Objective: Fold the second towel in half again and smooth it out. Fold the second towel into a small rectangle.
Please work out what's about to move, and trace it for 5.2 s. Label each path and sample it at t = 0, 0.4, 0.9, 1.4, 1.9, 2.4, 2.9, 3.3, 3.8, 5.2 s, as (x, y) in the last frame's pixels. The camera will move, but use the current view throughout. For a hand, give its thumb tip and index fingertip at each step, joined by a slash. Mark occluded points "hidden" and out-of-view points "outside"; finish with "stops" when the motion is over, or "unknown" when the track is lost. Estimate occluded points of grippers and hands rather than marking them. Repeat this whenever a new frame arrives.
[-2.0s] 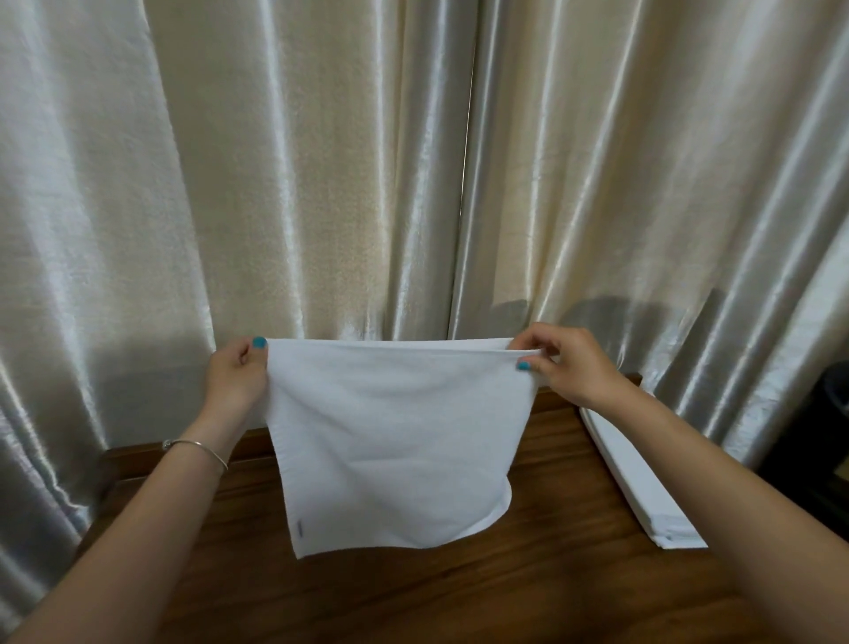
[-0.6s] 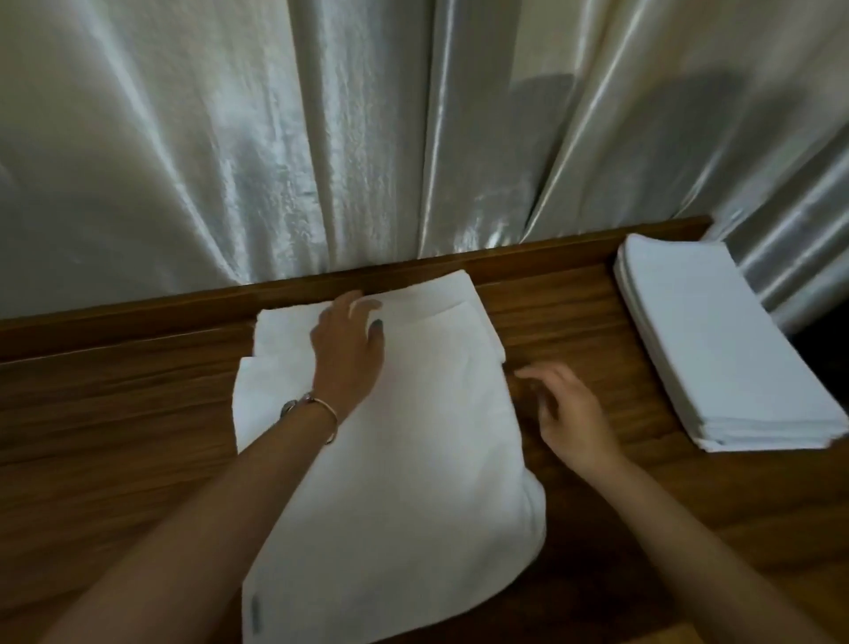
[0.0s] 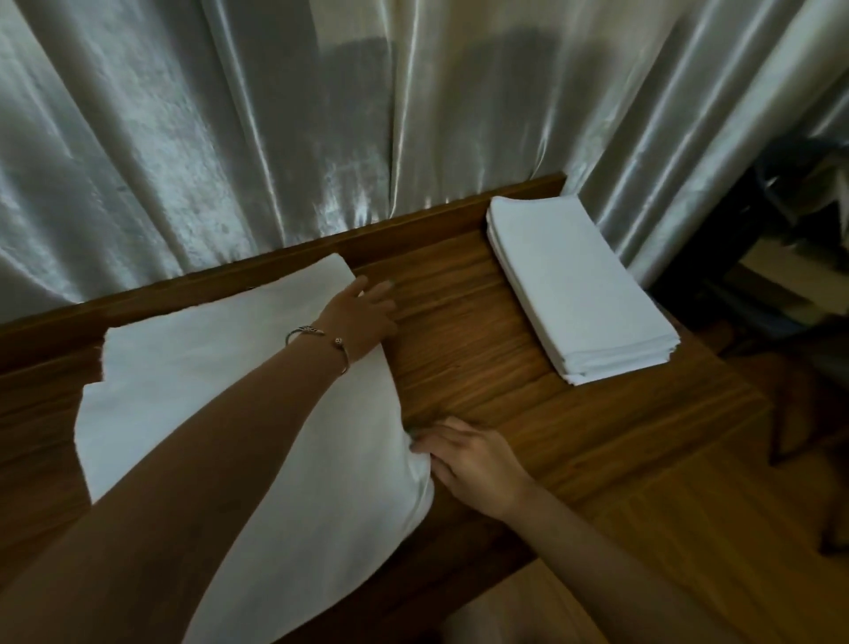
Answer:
white towel: (272, 458) (277, 467) (298, 441) (289, 447) (292, 460) (293, 458) (281, 454) (289, 452) (275, 460) outside
left hand: (377, 328)/(398, 325) (362, 328)/(384, 324) (344, 281)/(370, 284) (379, 364)/(393, 331) (359, 586)/(356, 540) outside/(251, 627) outside/(235, 614) outside/(240, 604) outside/(217, 579) unknown
right hand: (427, 459)/(412, 448) (422, 456)/(422, 444) (462, 485)/(461, 483) (483, 441)/(470, 440) (472, 467)/(467, 468) (475, 447)/(459, 417) (464, 417)/(452, 408) (465, 430)/(455, 412) (466, 417)/(462, 424) outside

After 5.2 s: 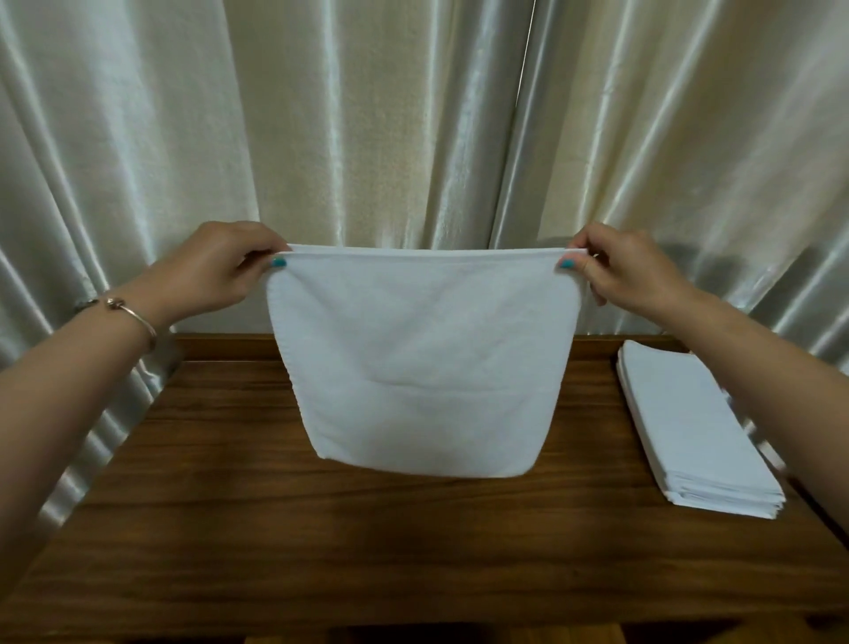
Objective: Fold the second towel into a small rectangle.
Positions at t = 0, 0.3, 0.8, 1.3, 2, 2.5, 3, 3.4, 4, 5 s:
white towel: (424, 361) (428, 386) (440, 439) (445, 516) (440, 480) (438, 481) (439, 485) (438, 488) (445, 344) (436, 377)
left hand: (272, 259)/(287, 255) (306, 291)/(333, 256) (320, 460)/(343, 457) (328, 576)/(338, 577) (354, 441)/(359, 431) (413, 462)/(407, 430) (401, 474)/(374, 442) (389, 469)/(335, 486) (375, 310)/(362, 321) (437, 362)/(430, 348)
right hand: (562, 256)/(570, 261) (559, 296)/(565, 290) (581, 459)/(588, 454) (592, 582)/(579, 561) (519, 433)/(520, 432) (452, 461)/(457, 433) (492, 470)/(498, 437) (510, 463)/(536, 471) (525, 314)/(528, 326) (435, 364)/(436, 349)

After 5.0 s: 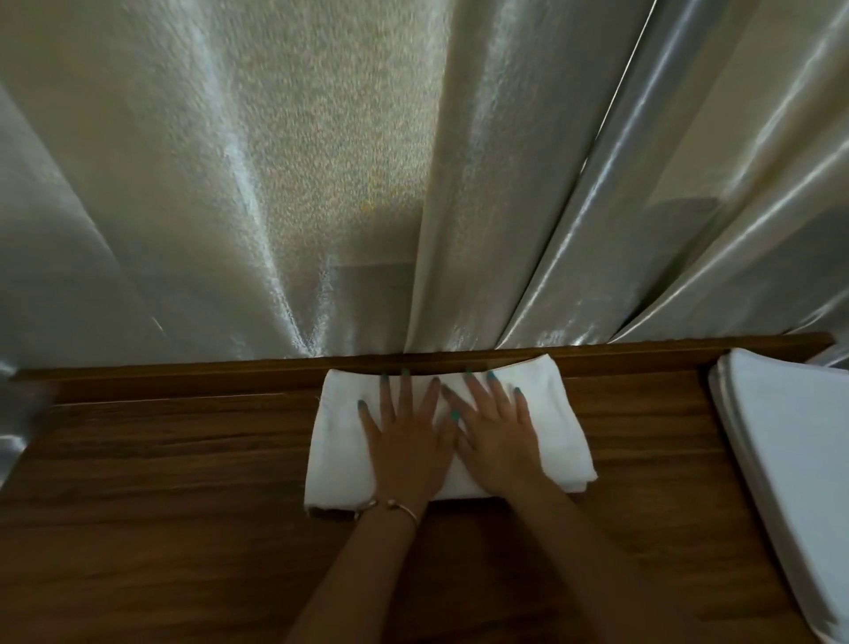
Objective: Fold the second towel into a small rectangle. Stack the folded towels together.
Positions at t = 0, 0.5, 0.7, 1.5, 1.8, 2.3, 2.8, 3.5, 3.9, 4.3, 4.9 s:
white towel: (448, 436) (442, 437) (444, 441) (462, 513) (661, 491) outside outside outside outside outside outside
stack of folded white towels: (796, 485) (796, 485) (796, 485) (796, 485) (796, 485) (796, 485) (796, 485) (796, 485) (796, 485) (796, 485) outside
left hand: (450, 414)/(436, 381) (380, 412)/(328, 384) (386, 412)/(330, 435) (398, 482)/(377, 461) (604, 402)/(566, 395) outside (824, 359)/(805, 318) outside outside outside/(832, 347) outside/(786, 430)
right hand: (447, 419)/(447, 382) (515, 405)/(553, 381) (523, 391)/(563, 404) (571, 469)/(568, 497) (848, 528)/(824, 544) outside outside outside outside outside outside

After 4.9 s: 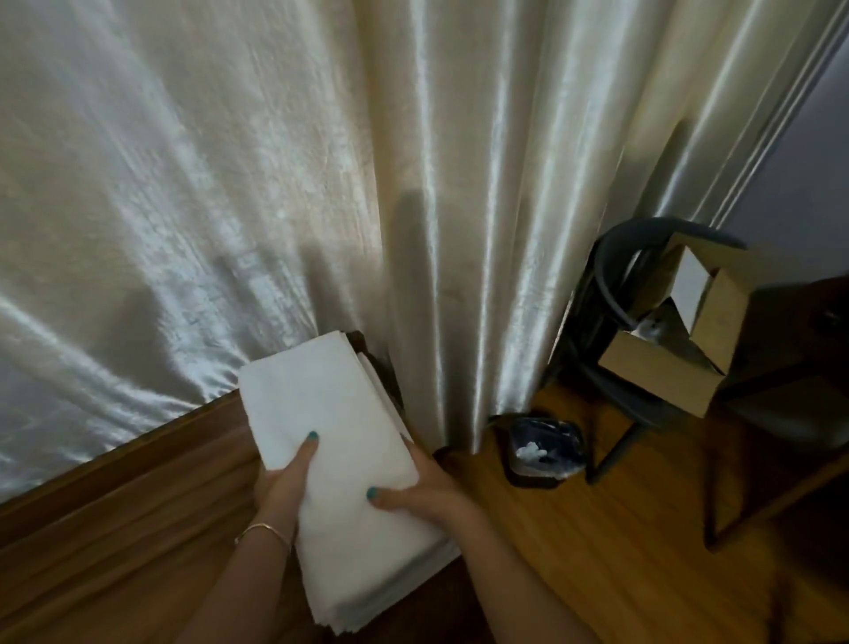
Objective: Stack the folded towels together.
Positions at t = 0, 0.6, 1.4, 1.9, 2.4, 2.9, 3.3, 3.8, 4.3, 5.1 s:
white towel: (342, 471) (355, 458) (344, 454) (317, 461) (293, 501) (340, 455) (341, 445) (346, 446) (352, 453) (360, 458)
stack of folded white towels: (352, 498) (364, 480) (350, 468) (350, 468) (350, 468) (348, 469) (344, 456) (349, 455) (357, 469) (357, 469)
left hand: (321, 436)/(300, 445) (329, 422)/(307, 436) (354, 414)/(332, 381) (195, 483)/(194, 461) (110, 550)/(126, 504) (294, 381)/(278, 398) (292, 394)/(282, 405) (290, 388)/(271, 383) (321, 384)/(303, 356) (370, 392)/(342, 357)
right hand: (356, 497)/(381, 440) (384, 480)/(393, 434) (360, 446)/(371, 397) (291, 451)/(346, 395) (324, 558)/(374, 491) (327, 406)/(358, 384) (324, 386)/(354, 372) (345, 384)/(361, 374) (353, 383)/(377, 359) (356, 501)/(388, 463)

